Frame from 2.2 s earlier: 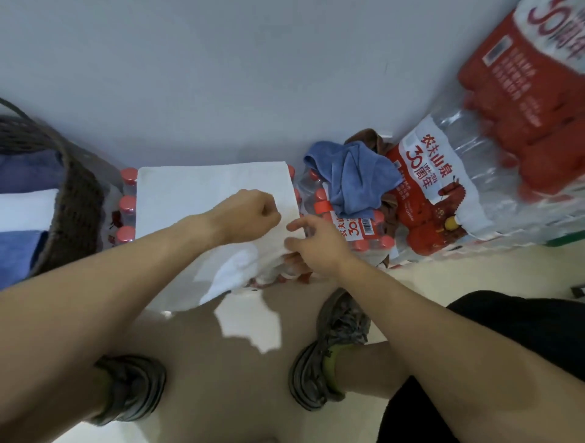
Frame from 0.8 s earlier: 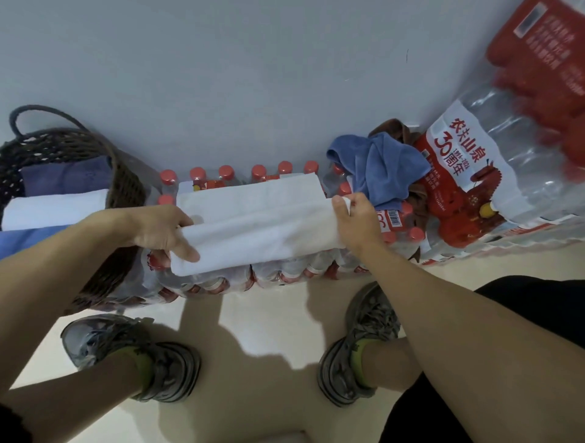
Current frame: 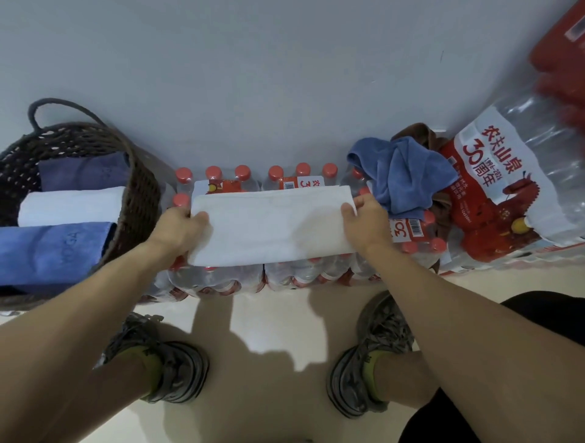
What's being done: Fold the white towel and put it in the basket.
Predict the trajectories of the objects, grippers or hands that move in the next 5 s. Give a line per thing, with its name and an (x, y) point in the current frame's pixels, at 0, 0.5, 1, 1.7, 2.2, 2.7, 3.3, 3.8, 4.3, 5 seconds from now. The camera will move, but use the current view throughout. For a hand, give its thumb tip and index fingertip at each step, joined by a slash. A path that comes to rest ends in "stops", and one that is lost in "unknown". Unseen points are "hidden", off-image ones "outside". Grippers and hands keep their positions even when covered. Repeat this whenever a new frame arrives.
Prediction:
white towel: (272, 226) (271, 221) (273, 221) (263, 224) (266, 225) (265, 227) (278, 229) (311, 222) (291, 227) (265, 227)
left hand: (203, 212)/(202, 224) (201, 205)/(191, 219) (217, 212)/(197, 192) (297, 232)/(290, 199) (296, 231)/(294, 203) (268, 222)/(261, 198) (270, 224)/(259, 196) (314, 225)/(301, 195) (284, 169)/(302, 189) (252, 206)/(246, 207)
right hand: (347, 201)/(351, 205) (343, 194)/(351, 201) (331, 197)/(346, 213) (326, 224)/(335, 224) (329, 202)/(333, 210) (326, 212)/(332, 219) (345, 208)/(352, 221) (380, 189)/(381, 201) (303, 173)/(310, 176) (265, 233)/(269, 210)

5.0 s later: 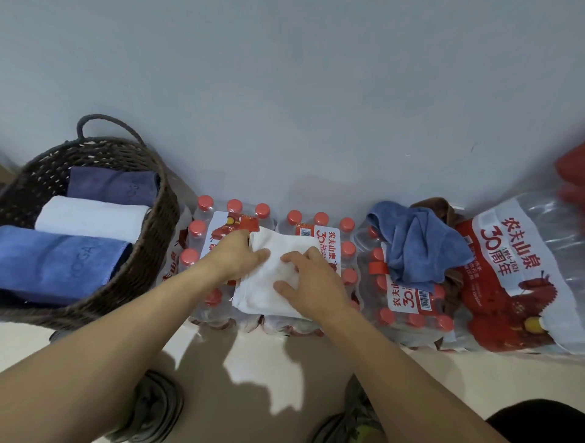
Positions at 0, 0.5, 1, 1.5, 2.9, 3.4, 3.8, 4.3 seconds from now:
white towel: (276, 272) (279, 273) (311, 302) (315, 285) (311, 277) (312, 275) (294, 267) (106, 163)
left hand: (267, 248)/(261, 247) (265, 293)/(249, 274) (304, 275)/(322, 258) (286, 244)/(275, 234) (289, 260)/(272, 265) (301, 263)/(281, 260) (292, 264)/(296, 242) (83, 141)/(97, 138)
right hand: (276, 279)/(282, 255) (281, 278)/(295, 254) (306, 291)/(310, 254) (346, 254)/(346, 255) (334, 266)/(342, 264) (336, 263)/(342, 268) (260, 284)/(273, 217) (108, 151)/(135, 160)

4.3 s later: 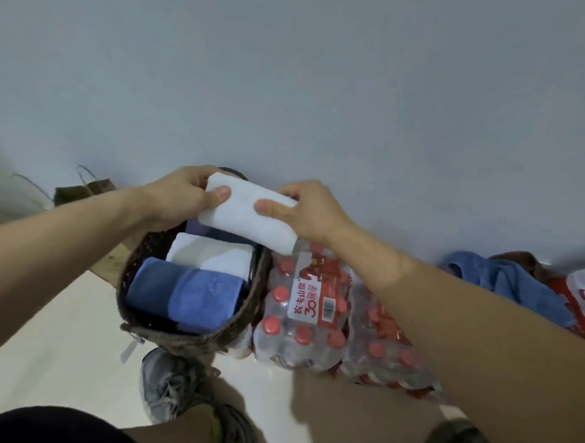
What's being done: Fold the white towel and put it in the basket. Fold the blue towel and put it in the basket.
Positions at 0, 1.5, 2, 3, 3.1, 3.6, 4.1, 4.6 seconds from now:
white towel: (249, 213) (200, 249) (227, 257) stops
blue towel: (507, 283) (507, 283) (507, 283) (485, 295) (495, 300) (427, 261) (411, 303) (384, 289)
left hand: (229, 193)/(237, 191) (191, 235)/(185, 220) (206, 219)/(203, 200) (532, 306)/(510, 295) (533, 284)/(515, 280) (433, 221)/(416, 229) (442, 252)/(431, 240) (425, 217)/(434, 238)
right hand: (254, 204)/(269, 210) (214, 256)/(219, 240) (271, 228)/(270, 212) (533, 300)/(539, 298) (540, 279)/(549, 282) (531, 244)/(518, 258) (443, 228)/(434, 233) (453, 269)/(456, 277)

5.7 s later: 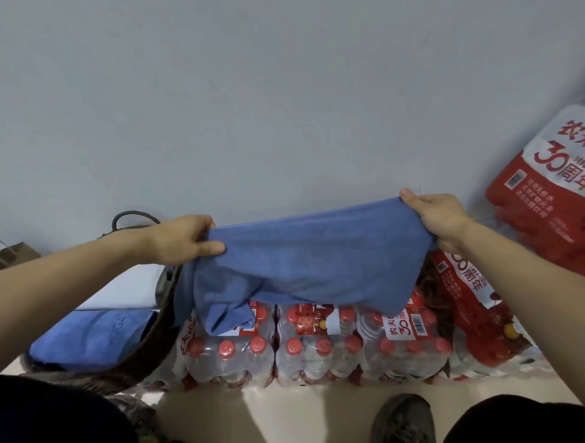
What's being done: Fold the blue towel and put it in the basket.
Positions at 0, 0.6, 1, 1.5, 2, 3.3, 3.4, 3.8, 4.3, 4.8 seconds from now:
blue towel: (306, 260) (336, 267) (318, 291) (302, 302) (283, 317) (297, 317) (290, 316) (271, 301) (272, 304) (263, 319)
left hand: (225, 244)/(207, 245) (237, 256)/(228, 271) (210, 296)/(209, 297) (218, 263)/(205, 265) (297, 279)/(284, 256) (235, 314)/(237, 323) (224, 315)/(224, 323) (222, 271)/(218, 273) (244, 347)/(216, 331) (237, 339)/(217, 356)
right hand: (399, 188)/(399, 212) (459, 200)/(466, 225) (468, 212)/(480, 236) (392, 225)/(395, 232) (291, 241)/(314, 244) (366, 296)/(364, 295) (350, 279)/(350, 282) (332, 270)/(333, 275) (322, 302)/(348, 302) (205, 415)/(241, 367)

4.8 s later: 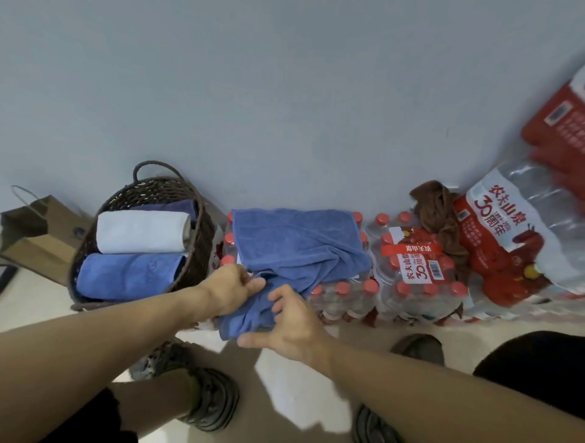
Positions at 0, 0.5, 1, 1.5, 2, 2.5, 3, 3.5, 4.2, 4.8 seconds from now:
blue towel: (291, 256) (289, 271) (285, 274) (286, 263) (289, 262) (285, 266) (291, 291) (293, 295) (294, 263) (293, 262)
left hand: (263, 279)/(245, 293) (238, 307)/(236, 296) (268, 336)/(268, 296) (269, 272)/(260, 272) (292, 294)/(279, 262) (260, 240)/(254, 246) (262, 278)/(247, 287) (227, 292)/(214, 292) (247, 206)/(242, 210) (244, 209)/(243, 210)
right hand: (239, 340)/(268, 303) (269, 332)/(275, 332) (272, 294)/(276, 300) (265, 311)/(276, 299) (272, 260)/(285, 285) (276, 287)/(293, 292) (353, 381)/(346, 350) (405, 331)/(395, 332) (350, 215)/(355, 226) (340, 215)/(339, 209)

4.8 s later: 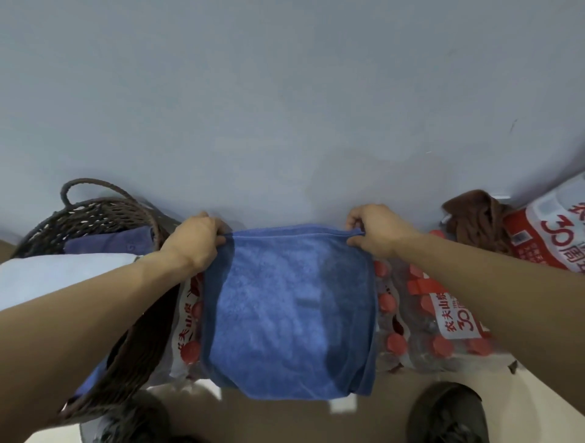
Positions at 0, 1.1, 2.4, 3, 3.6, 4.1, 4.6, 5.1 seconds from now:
blue towel: (290, 311) (298, 373) (294, 413) (296, 312) (288, 303) (288, 303) (289, 309) (294, 310)
left hand: (223, 235)/(223, 234) (131, 242)/(140, 271) (166, 285)/(157, 307) (214, 246)/(216, 246) (354, 320)/(353, 289) (354, 325)/(354, 292) (354, 325)/(354, 291) (361, 330)/(362, 296)
right hand: (350, 239)/(349, 232) (479, 243)/(477, 240) (441, 292)/(468, 331) (368, 236)/(373, 246) (399, 300)/(411, 307) (374, 374)/(362, 371) (385, 385)/(390, 382) (391, 390)/(399, 382)

